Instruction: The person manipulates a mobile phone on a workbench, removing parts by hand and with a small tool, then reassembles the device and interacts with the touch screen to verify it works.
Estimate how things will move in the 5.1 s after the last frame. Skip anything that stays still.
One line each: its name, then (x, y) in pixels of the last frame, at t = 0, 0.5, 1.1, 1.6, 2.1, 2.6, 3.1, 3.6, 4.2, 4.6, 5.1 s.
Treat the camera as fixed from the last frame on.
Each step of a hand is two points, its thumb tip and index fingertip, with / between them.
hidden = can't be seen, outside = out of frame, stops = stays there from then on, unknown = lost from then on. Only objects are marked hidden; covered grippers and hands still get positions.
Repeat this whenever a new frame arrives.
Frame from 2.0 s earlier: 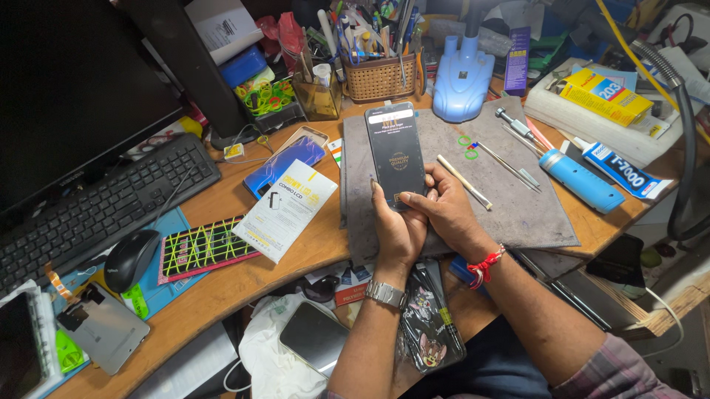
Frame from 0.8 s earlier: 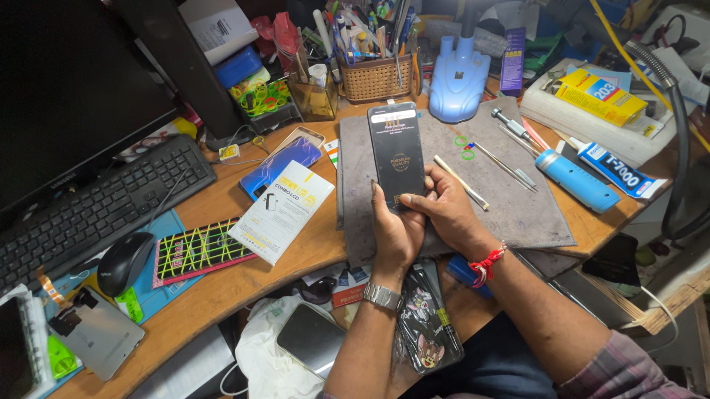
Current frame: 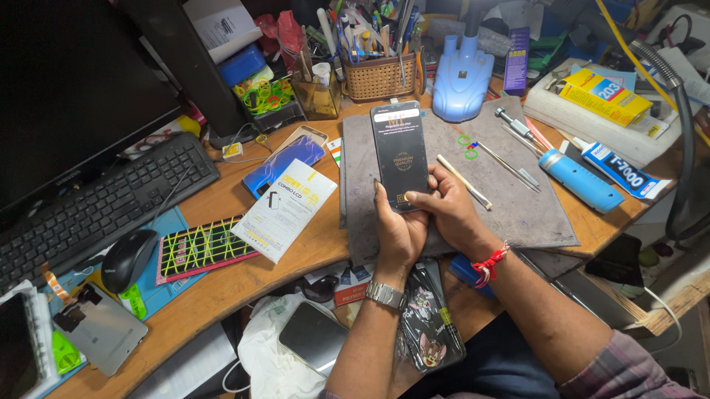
right hand: (413, 195)/(409, 175) (406, 200)/(410, 177) (407, 200)/(409, 178) (406, 200)/(409, 177) (419, 197)/(412, 170) (412, 212)/(417, 158) (408, 213)/(414, 160) (404, 197)/(406, 170) (405, 198)/(408, 169) (406, 200)/(428, 147) (404, 198)/(427, 142)

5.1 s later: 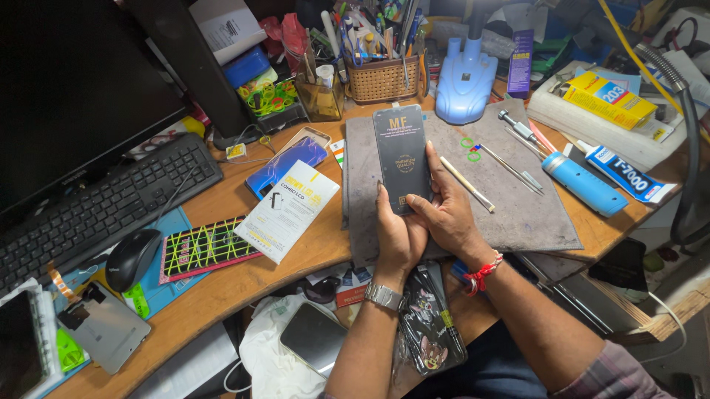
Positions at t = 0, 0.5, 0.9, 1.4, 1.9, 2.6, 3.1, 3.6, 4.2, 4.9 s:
right hand: (407, 200)/(430, 144) (412, 195)/(422, 144) (402, 203)/(419, 143) (404, 202)/(421, 144) (411, 197)/(422, 143) (406, 201)/(407, 168) (404, 215)/(422, 167) (400, 251)/(397, 197) (433, 183)/(424, 166) (396, 230)/(398, 185)

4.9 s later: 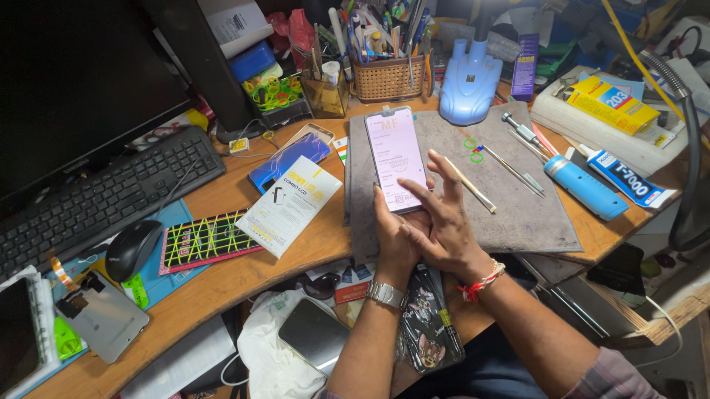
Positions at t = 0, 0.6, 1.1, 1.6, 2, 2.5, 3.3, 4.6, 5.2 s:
right hand: (400, 228)/(403, 183) (412, 217)/(429, 159) (418, 213)/(445, 152) (405, 216)/(420, 157) (401, 224)/(392, 185) (437, 179)/(442, 138) (418, 187)/(412, 180) (409, 196)/(410, 181) (405, 198)/(408, 178)

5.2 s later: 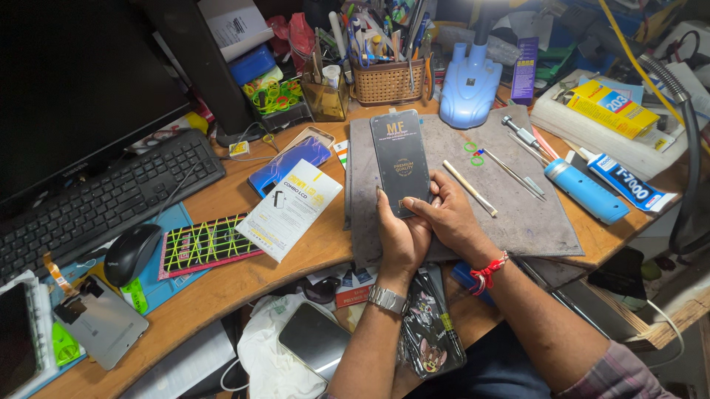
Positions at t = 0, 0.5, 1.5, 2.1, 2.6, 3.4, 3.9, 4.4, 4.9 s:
right hand: (406, 202)/(408, 182) (409, 200)/(409, 183) (407, 205)/(410, 183) (412, 200)/(409, 182) (407, 205)/(411, 185) (409, 204)/(410, 183) (411, 209)/(412, 182) (409, 219)/(411, 182) (408, 219)/(411, 185)

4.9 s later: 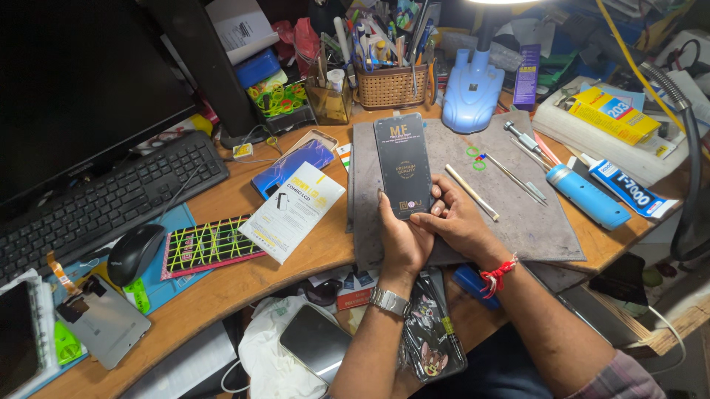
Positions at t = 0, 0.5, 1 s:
right hand: (411, 221)/(414, 187) (409, 207)/(412, 186) (409, 207)/(412, 185)

